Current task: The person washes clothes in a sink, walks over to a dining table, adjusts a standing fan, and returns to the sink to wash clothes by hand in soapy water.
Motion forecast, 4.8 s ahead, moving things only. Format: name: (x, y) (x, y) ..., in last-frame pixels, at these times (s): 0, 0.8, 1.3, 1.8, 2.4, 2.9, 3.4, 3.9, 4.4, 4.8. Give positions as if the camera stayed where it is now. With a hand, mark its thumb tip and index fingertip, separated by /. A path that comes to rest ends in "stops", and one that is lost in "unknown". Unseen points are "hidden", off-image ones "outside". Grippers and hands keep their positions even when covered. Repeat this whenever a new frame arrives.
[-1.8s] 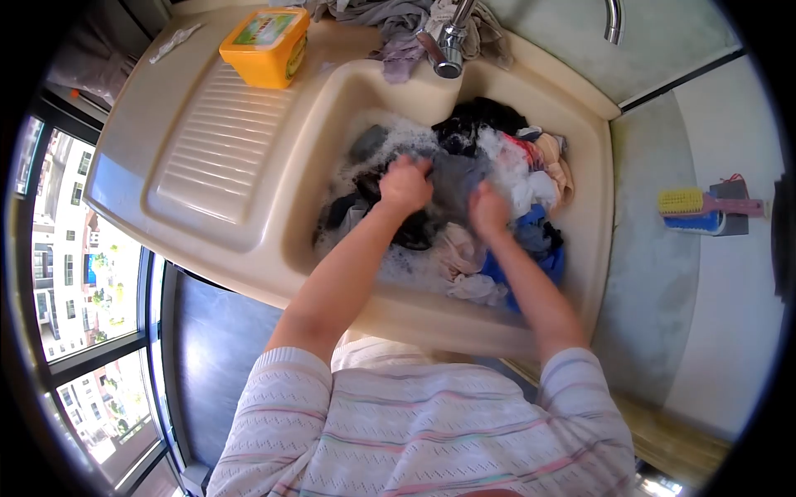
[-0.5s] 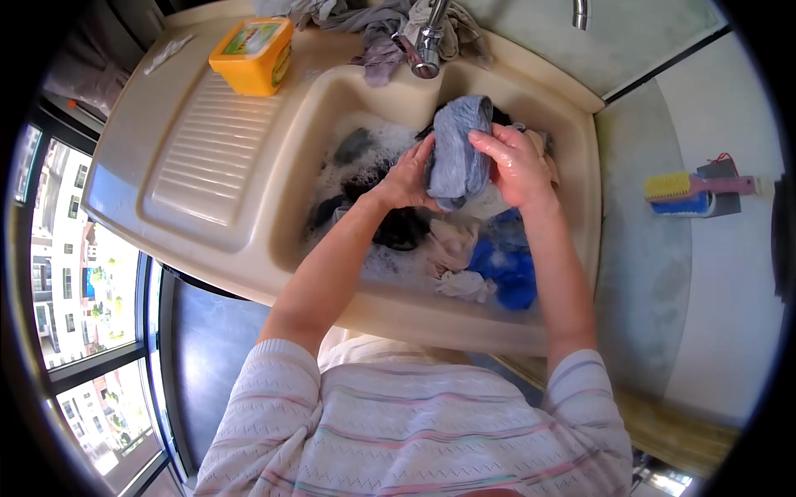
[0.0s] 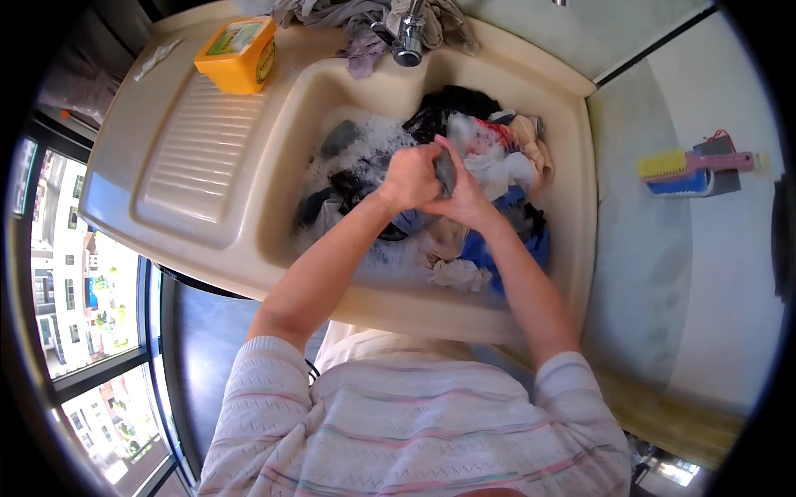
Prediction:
small gray-blue garment: (442, 174) (441, 167) (438, 162) (427, 159) (424, 150) (437, 144) (387, 135) (432, 221) (174, 130) (143, 161)
left hand: (428, 176)/(436, 156) (456, 169)/(463, 172) (455, 167)/(463, 167) (438, 147)/(434, 153) (444, 174)/(428, 163) (430, 177)/(421, 152) (412, 136)/(406, 131) (477, 244)/(480, 230) (143, 121)/(142, 118) (125, 170)/(123, 172)
right hand: (430, 198)/(448, 139) (467, 112)/(452, 102) (445, 106)/(444, 106) (439, 117)/(437, 109) (422, 121)/(427, 118) (457, 106)/(461, 106) (444, 147)/(438, 148) (424, 220)/(412, 214) (432, 226)/(434, 205) (443, 228)/(448, 212)

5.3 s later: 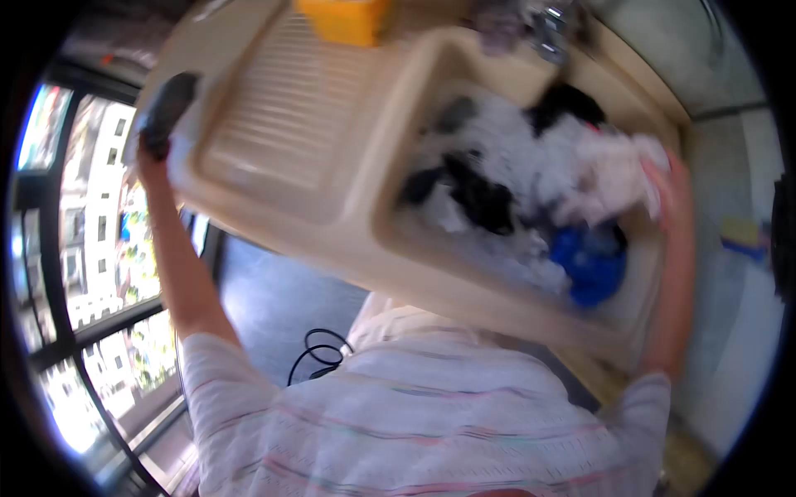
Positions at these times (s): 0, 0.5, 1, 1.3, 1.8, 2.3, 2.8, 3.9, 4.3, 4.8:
pale pink garment: (612, 176) (579, 144) stops
white shirt with blue print: (537, 273) (535, 272) (601, 235) (648, 216) (522, 202) (530, 190) (545, 191) (525, 204) (544, 199) (522, 213)
left hand: (142, 131)/(150, 129) (259, 81)/(258, 63) (561, 245)/(575, 211) (587, 201)/(582, 180) (518, 183)/(525, 166) (542, 149)/(540, 140) (506, 142)/(517, 145) (524, 151)/(533, 156) (564, 152)/(557, 145) (530, 174)/(529, 169)
right hand: (644, 159)/(642, 144) (541, 275)/(543, 258) (628, 211)/(617, 205) (748, 212)/(735, 186) (561, 183)/(568, 167) (565, 201)/(568, 195) (517, 144)/(518, 141) (525, 146)/(530, 150) (581, 158)/(580, 167) (550, 173)/(549, 179)

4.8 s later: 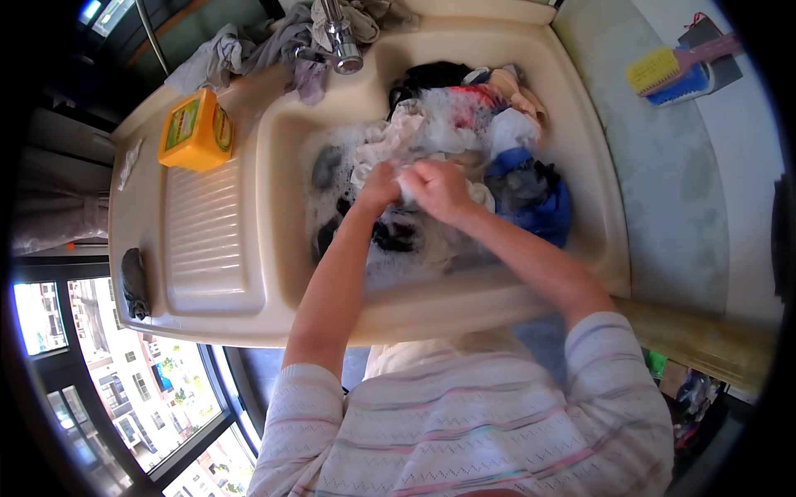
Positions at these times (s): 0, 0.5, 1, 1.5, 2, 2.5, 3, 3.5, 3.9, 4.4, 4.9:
white shirt with blue print: (429, 211) (441, 201) (421, 184) (428, 183) (425, 198) (434, 197) (449, 184) (440, 189) (439, 179) (446, 198) (438, 170)
left hand: (409, 176)/(409, 171) (428, 165)/(420, 161) (354, 128)/(360, 118) (357, 142)/(367, 134) (383, 157)/(400, 150) (402, 141)/(426, 145) (428, 200)/(419, 182) (378, 164)/(376, 149) (381, 145)/(391, 139) (374, 163)/(394, 156) (382, 162)/(378, 156)
right hand: (418, 165)/(427, 170) (479, 188)/(476, 177) (490, 178)/(494, 154) (501, 148)/(485, 136) (364, 153)/(372, 153) (409, 133)/(416, 137) (485, 125)/(481, 123) (505, 137)/(494, 129) (451, 137)/(440, 119) (370, 168)/(381, 164) (488, 86)/(493, 96)

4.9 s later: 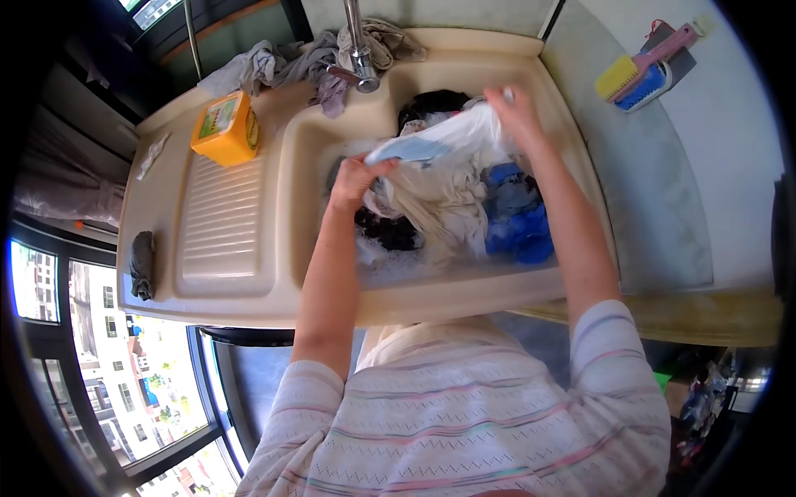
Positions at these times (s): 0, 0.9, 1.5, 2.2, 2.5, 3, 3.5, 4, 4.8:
white shirt with blue print: (439, 171) (447, 200) (453, 178) (431, 202) (438, 206) (427, 186) (451, 205) (438, 207) (431, 186)
left hand: (392, 163)/(389, 160) (385, 163)/(402, 162) (447, 202)/(447, 187) (409, 200)/(408, 188) (416, 210)/(415, 201) (397, 150)/(419, 156) (407, 174)/(421, 175) (426, 189)/(418, 190) (408, 162)/(409, 138)
right hand: (480, 102)/(485, 111) (386, 174)/(393, 174) (452, 112)/(440, 89) (454, 197)/(452, 178) (447, 205)/(449, 192) (433, 178)/(430, 163) (417, 168)/(424, 172) (455, 200)/(459, 191) (471, 171)/(472, 160)

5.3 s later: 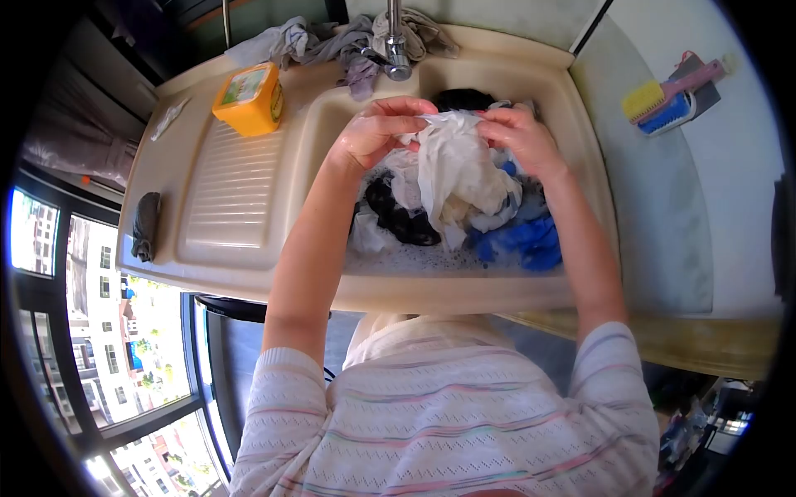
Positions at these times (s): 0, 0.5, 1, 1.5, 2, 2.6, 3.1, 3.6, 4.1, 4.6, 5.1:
white shirt with blue print: (458, 171) (465, 165) (473, 136) (496, 92) (452, 81) (443, 180) (447, 177) (435, 148) (434, 184) (475, 170) (438, 165)
left hand: (422, 125)/(433, 109) (459, 142)/(461, 124) (452, 124)/(451, 113) (422, 163)/(424, 164) outside (392, 162)/(396, 161) (411, 179)/(414, 170) (270, 109)/(277, 106) (342, 181)/(338, 183) (406, 194)/(403, 172) (398, 138)/(407, 134)
right hand: (480, 126)/(475, 129) (482, 95)/(481, 98) (518, 58)/(511, 41) unknown

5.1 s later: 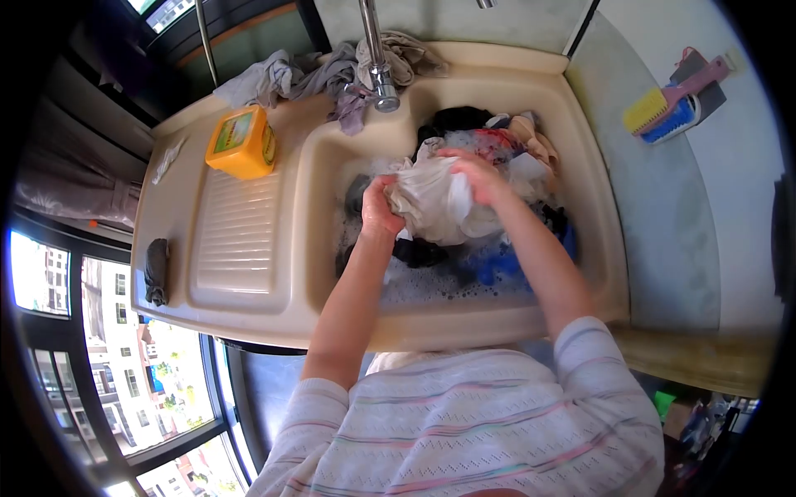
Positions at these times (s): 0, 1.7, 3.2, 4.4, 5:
white shirt with blue print: (435, 199) (475, 130) (444, 214) (420, 196) (427, 213)
right hand: (446, 167)/(436, 159) (488, 195)/(464, 171) (464, 211)/(474, 207) (475, 212)/(471, 206) (446, 214)/(448, 207)

